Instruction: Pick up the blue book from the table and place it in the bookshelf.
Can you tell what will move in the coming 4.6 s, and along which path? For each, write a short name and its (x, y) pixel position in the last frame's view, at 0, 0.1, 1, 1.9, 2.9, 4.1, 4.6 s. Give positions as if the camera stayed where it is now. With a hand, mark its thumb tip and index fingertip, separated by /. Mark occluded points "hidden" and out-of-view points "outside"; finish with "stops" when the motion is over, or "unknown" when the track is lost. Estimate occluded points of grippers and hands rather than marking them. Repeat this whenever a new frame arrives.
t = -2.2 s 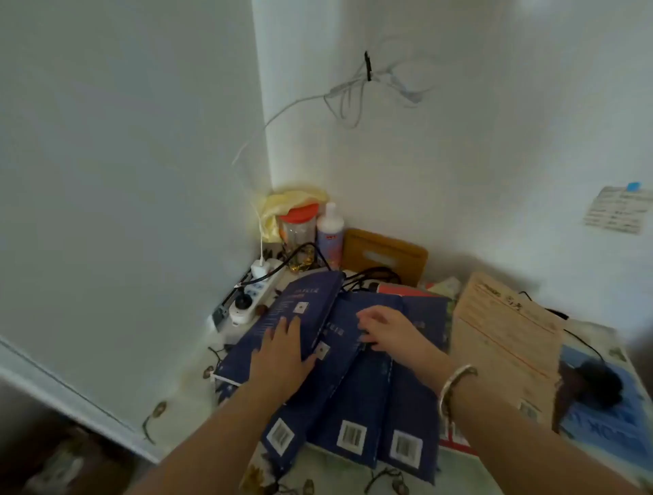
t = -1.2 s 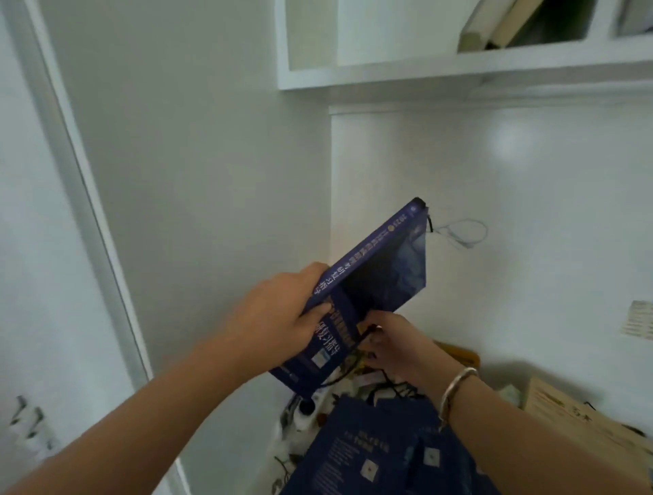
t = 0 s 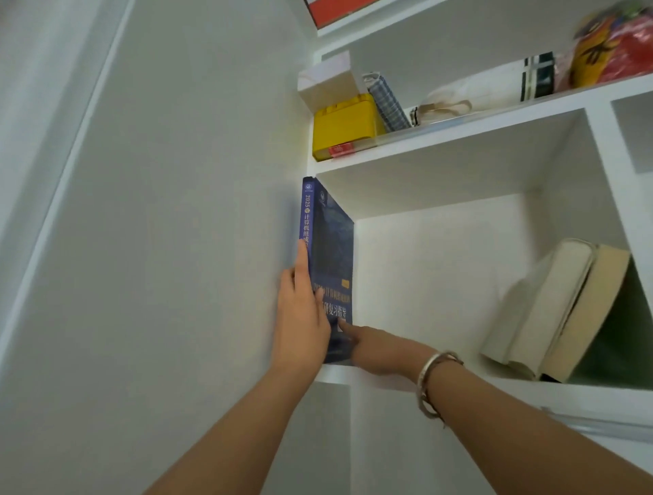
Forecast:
blue computer organization textbook: (330, 267) (329, 270) (344, 302) stops
blue operating systems textbook: hidden hidden hidden hidden hidden (343, 271) (359, 285)
left hand: (318, 286)/(301, 236) (319, 287)/(301, 240) (334, 440)/(340, 392) unknown
right hand: (344, 348)/(336, 319) (347, 342)/(338, 320) (417, 399)/(384, 356) unknown

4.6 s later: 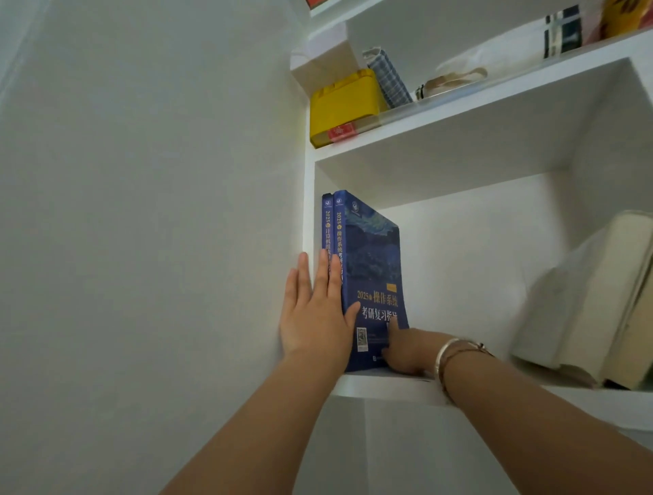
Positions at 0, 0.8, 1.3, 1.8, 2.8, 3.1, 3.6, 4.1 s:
blue operating systems textbook: (369, 281) (417, 359) stops
blue data structures textbook: hidden hidden hidden hidden hidden outside (364, 181) (359, 267)
left hand: (357, 294)/(333, 247) outside unknown
right hand: (384, 350)/(395, 309) outside unknown

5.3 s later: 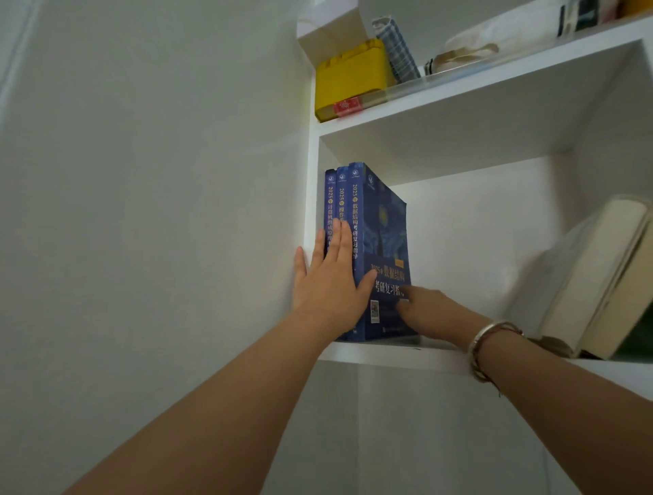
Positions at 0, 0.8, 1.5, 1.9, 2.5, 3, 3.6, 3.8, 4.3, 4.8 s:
blue data structures textbook: (380, 253) (484, 423) stops
blue textbook with green garden cover: hidden hidden hidden hidden hidden (349, 315) (377, 237) (383, 247) (403, 253) (427, 259)
left hand: (373, 263)/(343, 215) outside unknown
right hand: (396, 298)/(391, 298) outside unknown

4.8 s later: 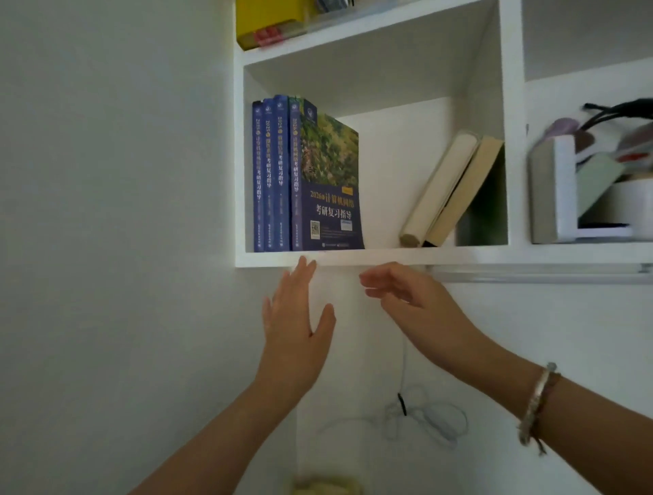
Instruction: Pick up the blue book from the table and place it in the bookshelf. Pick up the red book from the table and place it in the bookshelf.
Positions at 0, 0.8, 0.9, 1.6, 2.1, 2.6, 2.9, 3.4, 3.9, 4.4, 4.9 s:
red book: outside outside outside outside outside outside (323, 301) (310, 95) (319, 175) (334, 185) (333, 183)
left hand: (328, 299)/(313, 257) outside outside outside outside outside/(208, 492) (313, 377)/(271, 259) (275, 141)/(266, 77) (304, 191)/(277, 158) (302, 200)/(276, 165) (305, 206)/(274, 169)
right hand: (380, 291)/(357, 275) outside outside outside outside (370, 428)/(354, 409) (365, 213)/(365, 207) (335, 4)/(296, 38) (320, 204)/(324, 214) (331, 197)/(332, 214) (320, 189)/(323, 205)

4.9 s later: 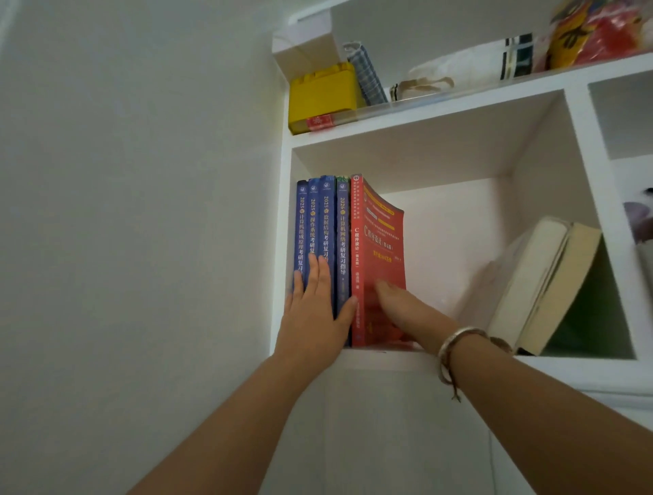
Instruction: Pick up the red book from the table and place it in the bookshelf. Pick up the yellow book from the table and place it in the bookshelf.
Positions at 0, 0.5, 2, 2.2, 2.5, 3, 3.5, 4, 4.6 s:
red book: (377, 263) (378, 283) stops
yellow-tan book with red title: hidden hidden hidden outside outside outside (337, 447) (387, 210) (393, 263)
left hand: (355, 293)/(320, 250) outside unknown
right hand: (369, 272)/(366, 286) outside unknown

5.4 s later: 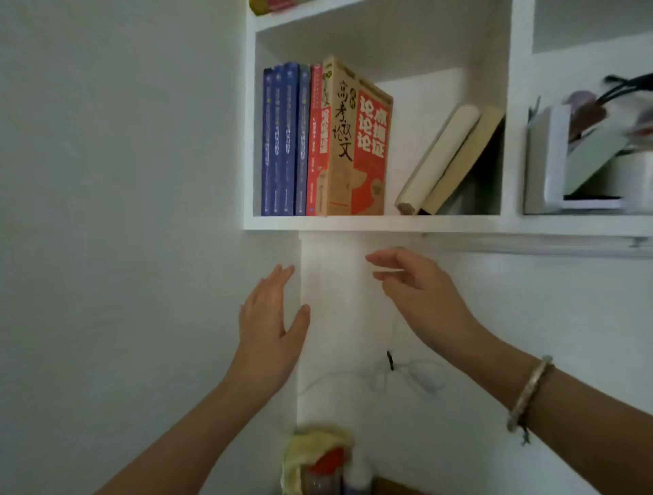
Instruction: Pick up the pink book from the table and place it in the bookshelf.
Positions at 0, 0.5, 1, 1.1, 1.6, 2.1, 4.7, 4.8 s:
pink book: outside outside outside outside outside outside (360, 144) (361, 142)
left hand: (309, 301)/(294, 262) outside outside outside outside outside (337, 157)/(323, 121) (331, 163)/(318, 129)
right hand: (386, 276)/(364, 256) outside outside outside outside outside (356, 180)/(357, 173) (352, 179)/(348, 153)

